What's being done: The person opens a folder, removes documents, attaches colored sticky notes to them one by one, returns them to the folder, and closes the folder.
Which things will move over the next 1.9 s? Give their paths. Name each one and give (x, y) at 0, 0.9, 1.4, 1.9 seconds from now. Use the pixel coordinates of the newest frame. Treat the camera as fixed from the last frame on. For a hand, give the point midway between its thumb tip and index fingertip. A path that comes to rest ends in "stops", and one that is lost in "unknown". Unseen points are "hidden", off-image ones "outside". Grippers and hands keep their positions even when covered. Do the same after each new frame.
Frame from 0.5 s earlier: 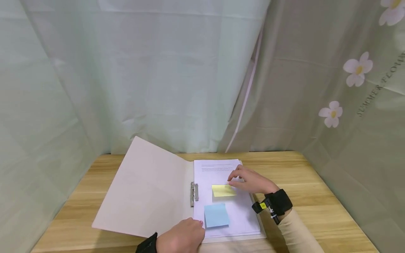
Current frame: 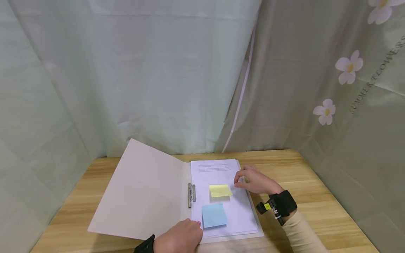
right hand: (228, 187) (218, 196) (217, 195) unknown

